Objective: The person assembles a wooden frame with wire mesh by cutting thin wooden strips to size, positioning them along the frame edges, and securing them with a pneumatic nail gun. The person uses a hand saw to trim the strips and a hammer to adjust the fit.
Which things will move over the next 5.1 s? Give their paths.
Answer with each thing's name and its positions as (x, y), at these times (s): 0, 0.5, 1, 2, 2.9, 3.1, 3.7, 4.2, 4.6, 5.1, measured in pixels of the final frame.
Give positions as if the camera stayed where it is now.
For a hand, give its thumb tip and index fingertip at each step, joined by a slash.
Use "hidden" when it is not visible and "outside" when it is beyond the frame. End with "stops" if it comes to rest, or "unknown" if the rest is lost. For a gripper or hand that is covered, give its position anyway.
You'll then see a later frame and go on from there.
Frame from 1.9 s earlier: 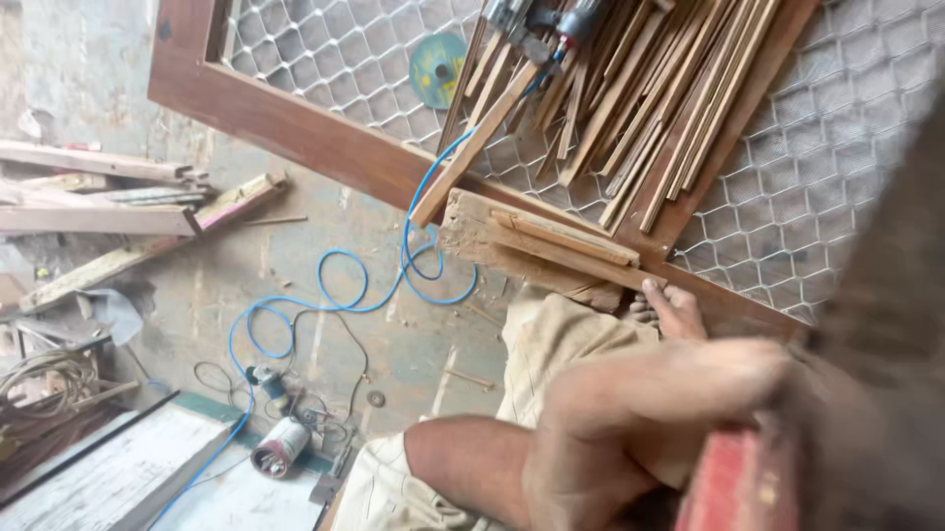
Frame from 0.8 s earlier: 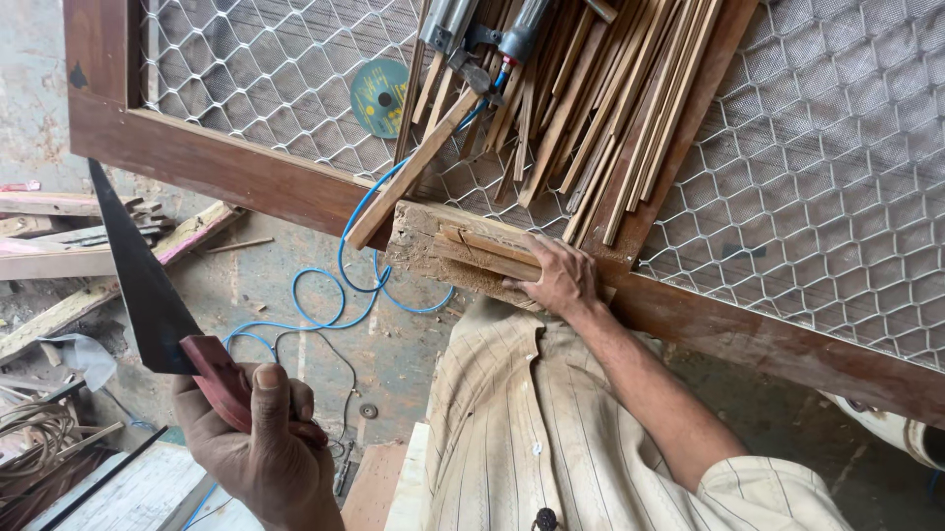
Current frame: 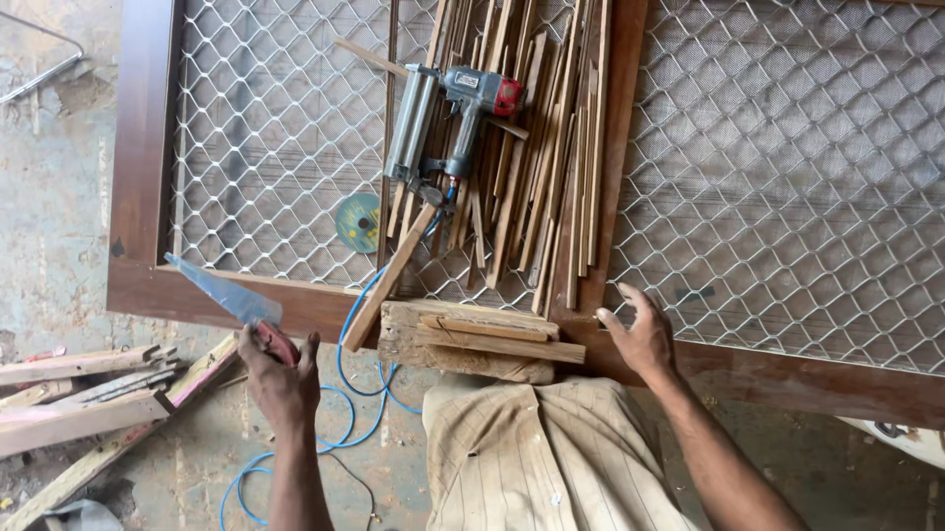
hand saw with red handle: (244, 305) (246, 163) stops
hammer with wooden handle: (394, 268) (408, 215) (358, 221) (205, 215) stops
grey and red pneumatic nail gun with blue hose: (450, 125) (450, 125) (450, 125) (450, 125) (225, 42) (201, 38) (191, 60) stops
thin grooved wooden strip: hidden hidden hidden hidden hidden hidden hidden (434, 51) (426, 46) (408, 49)
left hand: (314, 339)/(246, 326) (422, 267)/(400, 241) (381, 278)/(370, 258) (455, 242)/(436, 226) outside (138, 47)/(159, 69) (305, 194)/(307, 194) (397, 202)/(391, 210) (401, 194)/(407, 201) (402, 204)/(406, 203)
right hand: (600, 314)/(624, 286) (608, 374)/(640, 354) (596, 389)/(627, 372) (602, 422)/(623, 407) (600, 434)/(604, 430) (600, 434)/(609, 430) (596, 433)/(612, 433) (602, 456)/(603, 452) (609, 443)/(615, 439) (612, 448)/(624, 447)

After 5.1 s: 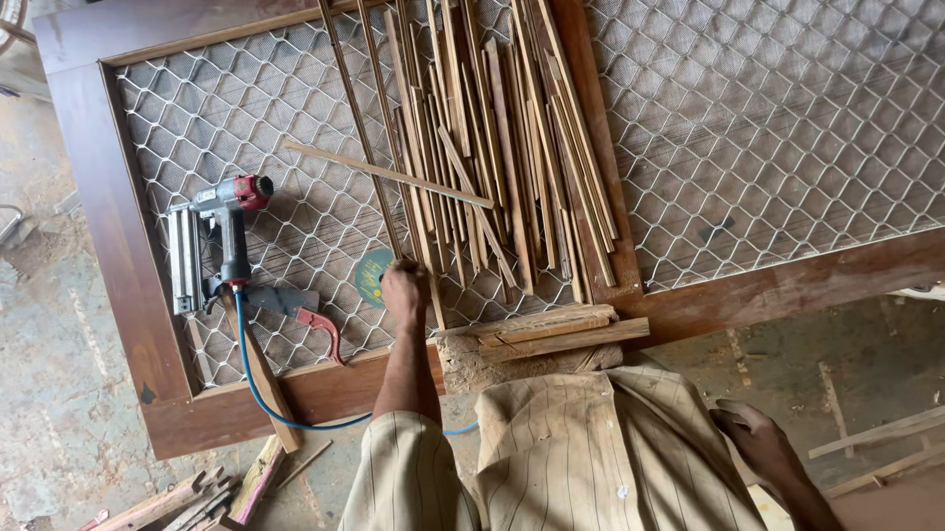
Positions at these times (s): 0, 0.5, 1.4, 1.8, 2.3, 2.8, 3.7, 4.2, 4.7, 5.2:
short flat pale wooden strip: (388, 174) (346, 178) (330, 208) stops
short grooved wooden strip: (421, 221) (421, 221) (391, 204) (340, 207) (350, 227) stops
medium-length wooden beading strip: hidden (417, 118) (417, 118) (417, 118) (417, 118) (417, 118) (422, 110) (491, 142) (799, 102) outside
left hand: (419, 269)/(422, 266) (404, 263)/(378, 261) (455, 277)/(450, 260) (395, 291)/(389, 280) (472, 277)/(466, 280) (470, 271)/(471, 277) (444, 218)/(439, 213) (489, 270)/(490, 260) (615, 264)/(597, 250) (718, 257)/(720, 239)
right hand: (717, 413)/(722, 405) (726, 416)/(726, 414) (715, 409)/(713, 399) (712, 409)/(711, 397) (717, 414)/(716, 404) (718, 428)/(716, 415) (692, 438)/(692, 424) (697, 383)/(699, 366) (737, 320)/(730, 307) (842, 189)/(791, 189)

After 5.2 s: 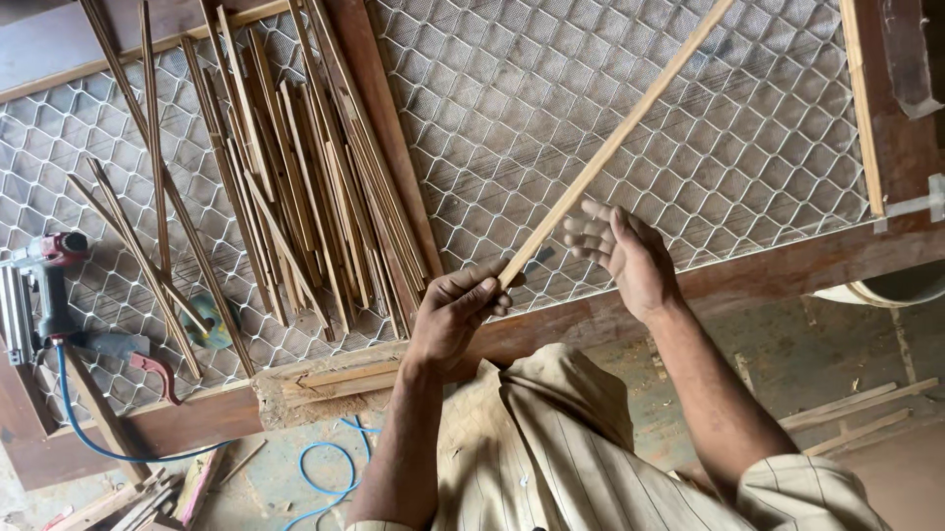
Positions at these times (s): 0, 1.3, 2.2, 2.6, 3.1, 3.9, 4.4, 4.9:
medium-length wooden beading strip: (617, 140) (664, 221) (621, 299) (618, 358) (713, 340) (556, 334) (152, 266) (146, 237)
left hand: (488, 287)/(502, 265) (486, 344)/(484, 326) (437, 330)/(452, 326) (440, 327)/(455, 329) (492, 298)/(505, 311) (445, 393)/(446, 380) (218, 338)/(195, 346) (364, 248)/(363, 261)
right hand: (618, 211)/(586, 207) (634, 225)/(616, 195) (557, 321)/(560, 295) (595, 350)/(590, 319) (652, 326)/(644, 312) (595, 323)/(589, 306) (595, 358)/(598, 333) (608, 413)/(613, 392)

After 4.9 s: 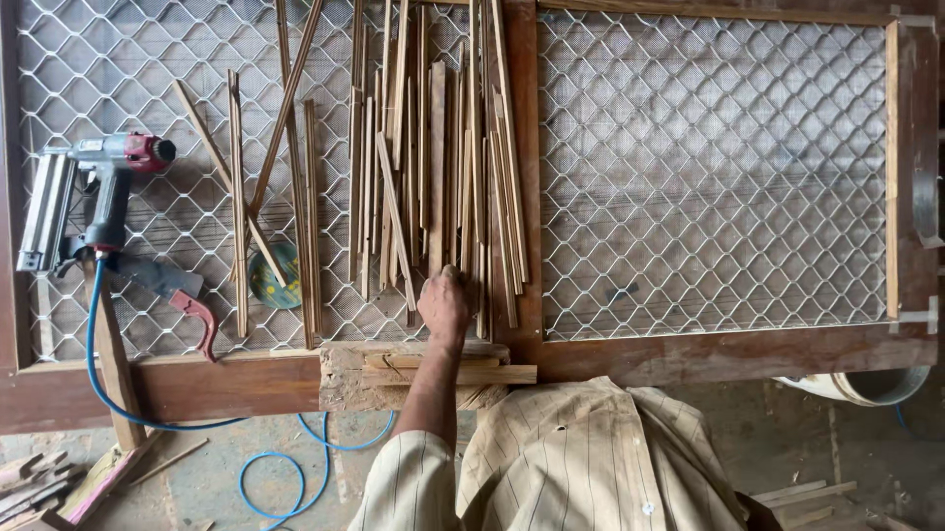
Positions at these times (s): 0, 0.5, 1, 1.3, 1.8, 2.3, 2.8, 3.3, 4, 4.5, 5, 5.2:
long wooden beading strip: (509, 130) (509, 130) (509, 130) (502, 118) (510, 128) (508, 128) (519, 135) (545, 145) (679, 166) (746, 306) (760, 315) (757, 311)
left hand: (467, 275)/(461, 287) (446, 279)/(446, 278) (514, 269)/(502, 265) (515, 268)/(508, 278) (524, 282)/(530, 278) (533, 285)/(534, 268) (536, 292)/(535, 287) (546, 315)/(537, 305) (674, 355)/(656, 343) (688, 325)/(713, 265) (661, 326)/(661, 311) (660, 322)/(659, 310)
right hand: (702, 477)/(697, 456) (705, 470)/(698, 447) (716, 451)/(695, 448) (699, 482)/(697, 457) (706, 479)/(697, 460) (705, 479)/(695, 459) (696, 478)/(695, 457) (691, 482)/(693, 459) (691, 298)/(705, 263) (790, 346)/(769, 323) (768, 325)/(753, 314) (764, 328)/(750, 317)

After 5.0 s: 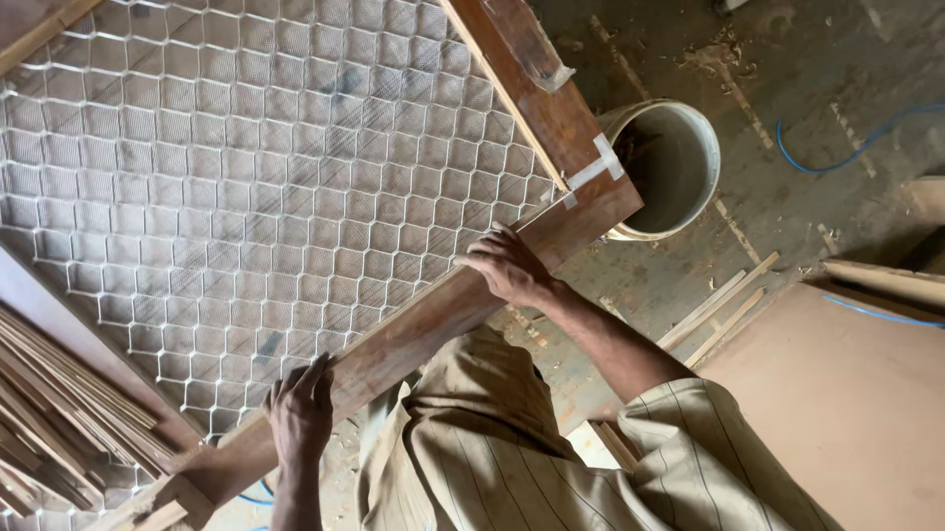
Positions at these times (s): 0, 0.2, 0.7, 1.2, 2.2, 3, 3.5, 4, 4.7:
long wooden beading strip: (402, 310) (413, 296) (420, 294) (410, 305) (396, 347) (320, 489) outside (234, 491) (201, 504)
left hand: (331, 374)/(327, 355) (351, 351)/(348, 336) (363, 342)/(360, 328) (384, 367)/(344, 346) (351, 419)/(302, 402) outside (367, 512)/(334, 510) (317, 507)/(282, 503) outside
right hand: (480, 261)/(460, 258) (493, 253)/(476, 250) (498, 251)/(484, 248) (495, 253)/(478, 250) (469, 270)/(454, 276) (255, 433)/(250, 390) outside outside (187, 530)/outside

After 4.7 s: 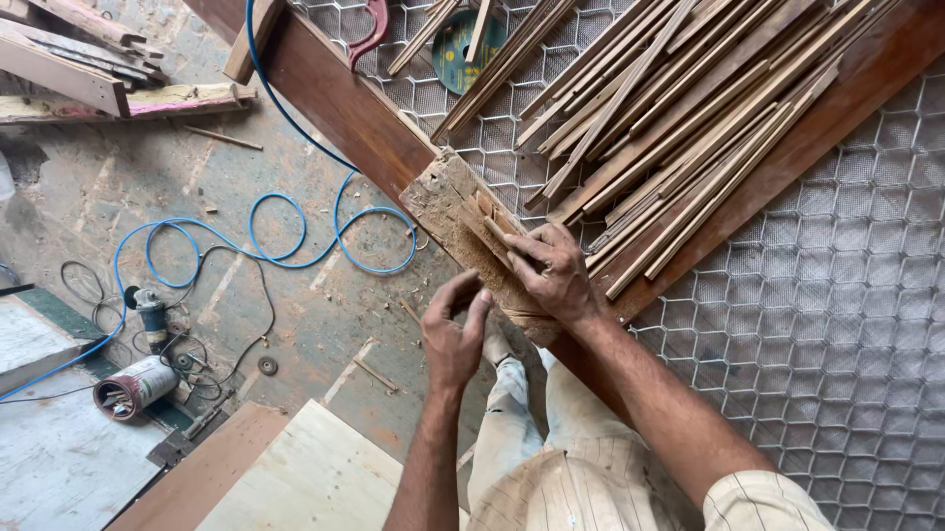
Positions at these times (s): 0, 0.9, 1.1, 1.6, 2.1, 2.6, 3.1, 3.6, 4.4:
hand saw with red handle: (374, 21) outside outside (398, 88) (466, 251) (506, 265) (502, 225) (495, 253) (500, 282)
long wooden beading strip: (554, 288) (563, 270) (562, 275) (571, 273) (573, 272) (561, 275) (556, 269) stops
left hand: (484, 296)/(472, 273) (375, 18)/outside (374, 38)/(363, 13) (401, 118)/(385, 86) (496, 308)/(457, 269) (517, 300)/(501, 265) (514, 280)/(497, 248) (510, 299)/(492, 262) (509, 320)/(493, 285)
right hand: (510, 258)/(509, 242) (518, 251)/(512, 226) (521, 257)/(516, 231) (530, 256)/(526, 233) (526, 246)/(526, 225) (519, 254)/(514, 225) (512, 246)/(515, 216) (514, 237)/(513, 212) (514, 233)/(516, 209)

